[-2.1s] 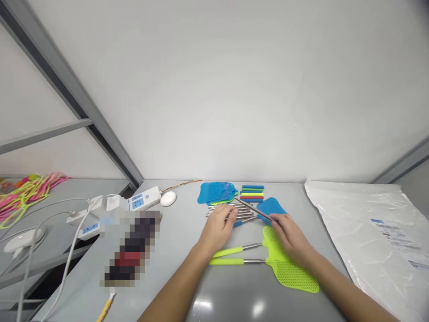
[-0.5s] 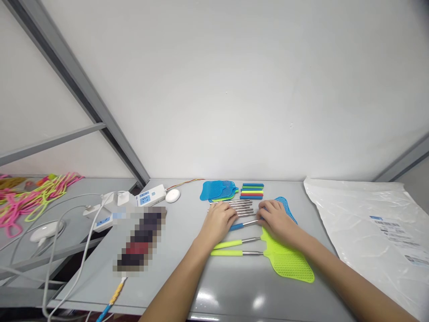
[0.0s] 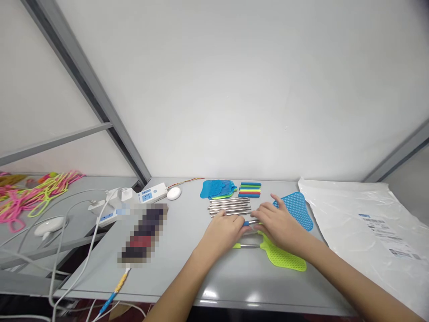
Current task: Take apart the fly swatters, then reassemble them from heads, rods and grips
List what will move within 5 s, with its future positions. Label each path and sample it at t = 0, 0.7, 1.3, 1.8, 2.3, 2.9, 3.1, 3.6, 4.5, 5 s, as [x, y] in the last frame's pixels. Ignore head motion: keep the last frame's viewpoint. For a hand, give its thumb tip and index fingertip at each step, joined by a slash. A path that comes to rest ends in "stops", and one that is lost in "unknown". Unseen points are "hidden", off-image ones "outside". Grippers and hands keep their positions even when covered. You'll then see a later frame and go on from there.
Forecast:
blue swatter head: [294, 212] [368, 200] [273, 216] [271, 211] [276, 210] [272, 213] [269, 209] [257, 211] [252, 199] [258, 186]
blue grip: [241, 224] [174, 239] [201, 204] [242, 192] [250, 192] [246, 193] stops
steel telescopic rod: [255, 222] [294, 196] [235, 219] [231, 225] [233, 223] [231, 226] [234, 222] [230, 218] [215, 219] [226, 213]
left hand: [250, 228]/[241, 229] [187, 223]/[180, 244] [205, 204]/[206, 203] [239, 190]/[240, 189] [247, 188]/[246, 188] [235, 202]/[235, 204] [234, 226]/[230, 226] [224, 218]/[222, 222] [233, 216]/[234, 220] [237, 206]/[237, 217]
right hand: [258, 222]/[256, 222] [305, 202]/[303, 201] [247, 219]/[249, 224] [239, 225]/[241, 226] [238, 224]/[242, 226] [239, 226]/[240, 226] [240, 221]/[240, 222] [249, 218]/[253, 209] [261, 210]/[259, 213] [267, 203]/[266, 207]

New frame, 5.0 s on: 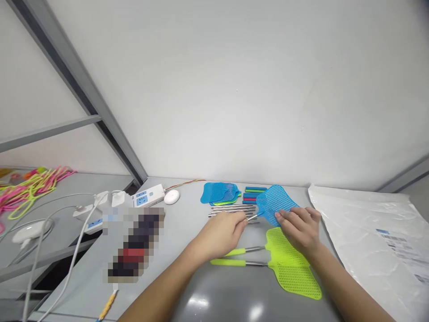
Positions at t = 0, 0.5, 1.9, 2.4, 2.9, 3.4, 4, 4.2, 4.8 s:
blue swatter head: [277, 205] [274, 205] [271, 200] [266, 210] [230, 189] [216, 194] [215, 194] [221, 194] [224, 193]
steel telescopic rod: [231, 227] [227, 247] [225, 261] [221, 254] [217, 246] [206, 231] [199, 203] [206, 203] [207, 204]
left hand: [245, 221]/[244, 232] [252, 224]/[255, 236] [243, 218]/[248, 211] [220, 203]/[227, 213] [216, 204]/[220, 209] [202, 194]/[206, 200] [207, 201]/[199, 189] [216, 205]/[209, 191] [217, 202]/[209, 190]
right hand: [278, 216]/[278, 221] [276, 215]/[275, 220] [275, 210]/[267, 202] [269, 215]/[262, 209] [237, 180]/[239, 178] [223, 186]/[223, 188] [228, 191]/[229, 192] [234, 190]/[234, 192] [240, 199]/[238, 200]

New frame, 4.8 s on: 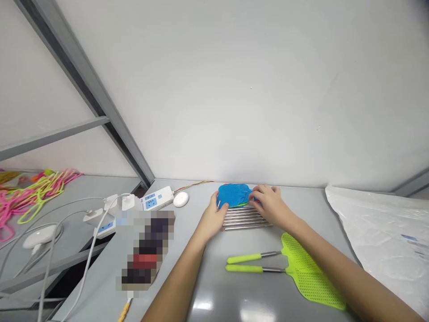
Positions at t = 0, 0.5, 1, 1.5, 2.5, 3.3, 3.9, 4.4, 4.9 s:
steel telescopic rod: [219, 206] [215, 229] [229, 216] [241, 218] [251, 233] [244, 231] stops
lime green swatter head: [316, 285] [316, 285] [316, 285] [316, 285] [316, 285] [316, 285] [342, 292] outside outside
lime green grip: [244, 268] [244, 268] [244, 268] [244, 268] [244, 268] [244, 268] [255, 284] outside outside
steel telescopic rod: [273, 270] [273, 270] [273, 270] [273, 270] [273, 270] [273, 270] [287, 286] outside outside
left hand: [229, 204]/[220, 191] [208, 191]/[218, 193] [215, 201]/[221, 203] [246, 217]/[256, 221] [254, 224]/[246, 226] [261, 234]/[252, 233] [275, 305]/[270, 297] outside outside
right hand: [253, 200]/[250, 202] [238, 239]/[237, 235] [249, 230]/[244, 233] [251, 239]/[246, 241] [281, 259]/[277, 253] [281, 252]/[279, 252] [291, 288]/[287, 281] outside outside

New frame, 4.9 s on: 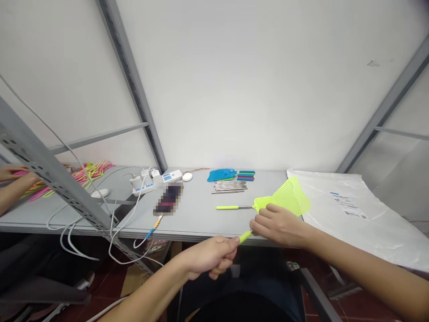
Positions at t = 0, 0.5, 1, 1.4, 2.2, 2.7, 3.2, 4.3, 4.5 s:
lime green swatter head: [288, 199] [275, 194] [266, 174] [264, 163] [272, 173] [263, 170] [280, 179] [280, 176] [272, 181]
lime green grip: [241, 239] [233, 193] [235, 188] [238, 185] [236, 177] [231, 182] [240, 179] [225, 171] [225, 170]
steel telescopic rod: [255, 228] hidden hidden hidden hidden hidden hidden [239, 185] [236, 190]
left hand: [239, 236]/[228, 258] [236, 193]/[231, 195] [244, 189]/[236, 200] [245, 179]/[237, 192] [236, 177]/[234, 179] [233, 179]/[227, 188] [241, 181]/[237, 183] [228, 170]/[230, 174] [228, 172]/[229, 170]
right hand: [257, 228]/[257, 227] [242, 195]/[242, 196] [246, 187]/[248, 190] [246, 179]/[248, 182] [247, 176]/[245, 180] [239, 182]/[241, 185] [251, 183]/[250, 186] [257, 184]/[254, 187] [250, 189]/[248, 192]

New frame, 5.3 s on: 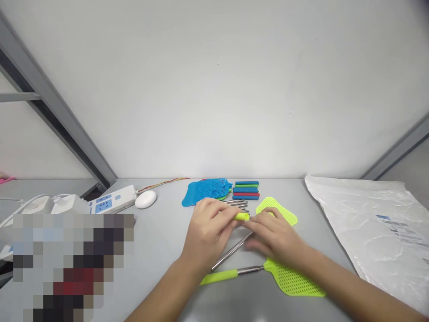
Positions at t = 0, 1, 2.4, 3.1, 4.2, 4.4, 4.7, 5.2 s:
lime green swatter head: [276, 212] [273, 221] [271, 218] [274, 209] [236, 196] [232, 203] [228, 200] [180, 188]
lime green grip: [236, 216] [247, 209] [243, 186] [248, 186] stops
steel telescopic rod: [233, 250] [235, 247] [247, 235] [249, 233] [299, 266] [301, 270] [263, 218] [308, 222]
left hand: [236, 217]/[242, 214] [232, 212]/[237, 207] [247, 235]/[242, 243] [247, 237]/[241, 240] [216, 194]/[206, 183] [230, 195]/[230, 190] [227, 196]/[228, 194] [183, 188]/[174, 201]
right hand: [248, 244]/[245, 229] [260, 212]/[257, 209] [239, 184]/[236, 187] [271, 199]/[268, 199] [261, 223]/[266, 239] [258, 226]/[267, 243] [261, 221]/[271, 235] [282, 214]/[267, 212]

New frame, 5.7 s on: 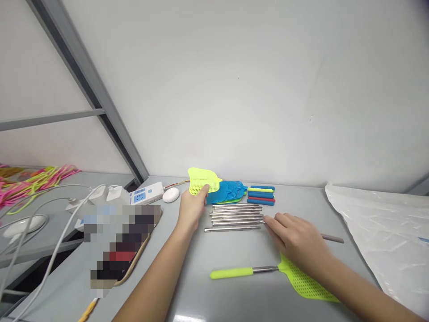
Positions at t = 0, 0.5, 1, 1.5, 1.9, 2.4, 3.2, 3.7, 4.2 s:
lime green swatter head: [203, 182] [213, 189] [214, 192] stops
steel telescopic rod: [303, 231] [300, 238] [298, 240] [287, 234] [265, 218] [265, 214] [285, 206] [264, 233] [256, 229]
left hand: [210, 185]/[207, 191] [210, 190]/[205, 185] [215, 193]/[209, 190] [224, 194]/[223, 190] [252, 218]/[254, 223] [242, 205]/[241, 216] [239, 228]/[238, 231] [244, 222]/[241, 228] [251, 240]/[248, 239]
right hand: [274, 225]/[268, 224] [272, 233]/[264, 230] [269, 237]/[263, 233] [272, 236]/[253, 224] [274, 230]/[263, 212] [276, 219]/[277, 225] [279, 206]/[282, 217] [264, 230]/[254, 234] [264, 234]/[254, 239]

